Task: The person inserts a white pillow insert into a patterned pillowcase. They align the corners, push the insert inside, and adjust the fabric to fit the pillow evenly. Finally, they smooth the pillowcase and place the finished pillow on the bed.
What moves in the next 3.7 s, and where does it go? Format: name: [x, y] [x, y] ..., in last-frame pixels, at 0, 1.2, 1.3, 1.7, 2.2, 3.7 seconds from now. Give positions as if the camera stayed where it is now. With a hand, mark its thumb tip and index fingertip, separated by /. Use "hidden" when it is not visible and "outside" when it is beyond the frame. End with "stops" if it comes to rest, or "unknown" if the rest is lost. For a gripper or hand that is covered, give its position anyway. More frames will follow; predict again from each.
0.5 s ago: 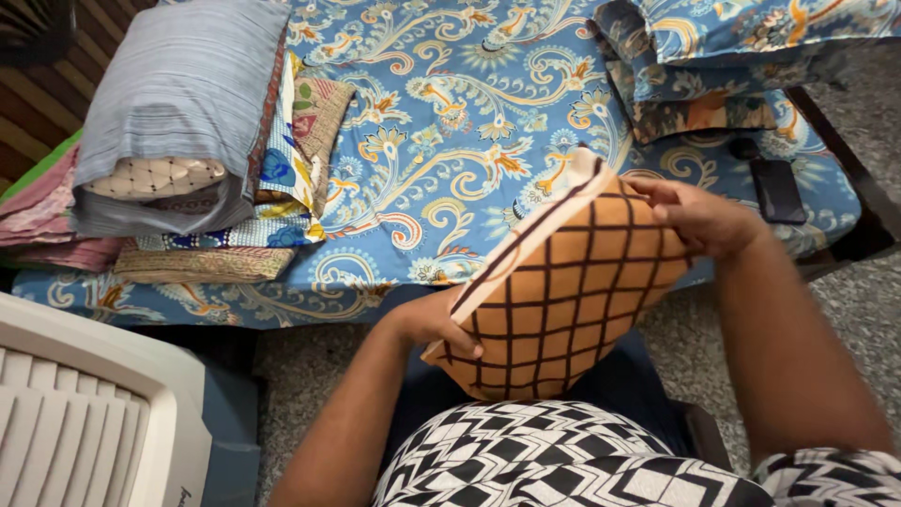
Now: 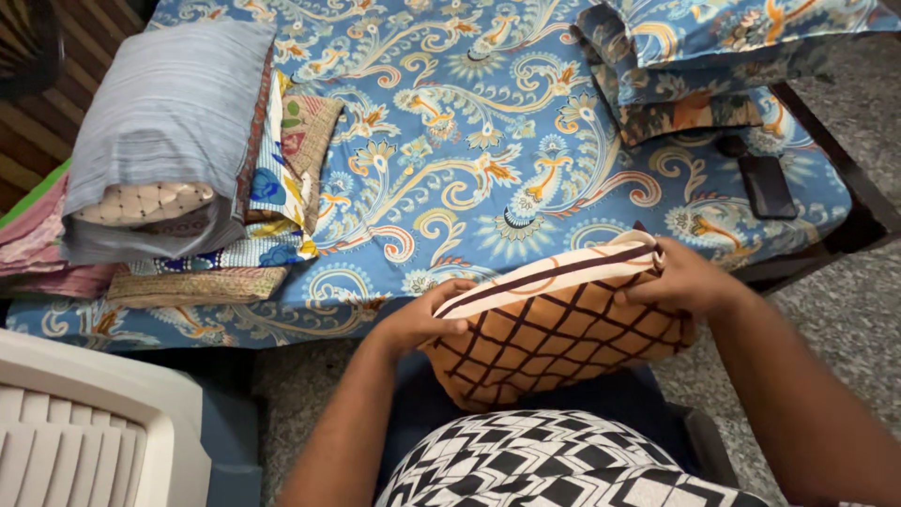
orange pillow with brown lattice pattern: [558, 321] [573, 304] [578, 303] [595, 309] [630, 268] [693, 168]
left hand: [466, 328]/[478, 287] [501, 306]/[506, 268] [509, 303]/[516, 262] [514, 290]/[525, 250] [469, 266]/[456, 237] [459, 305]/[455, 302]
right hand: [622, 301]/[606, 264] [641, 336]/[590, 265] [631, 345]/[586, 260] [632, 343]/[615, 235] [681, 272]/[666, 260] [685, 183]/[675, 181]

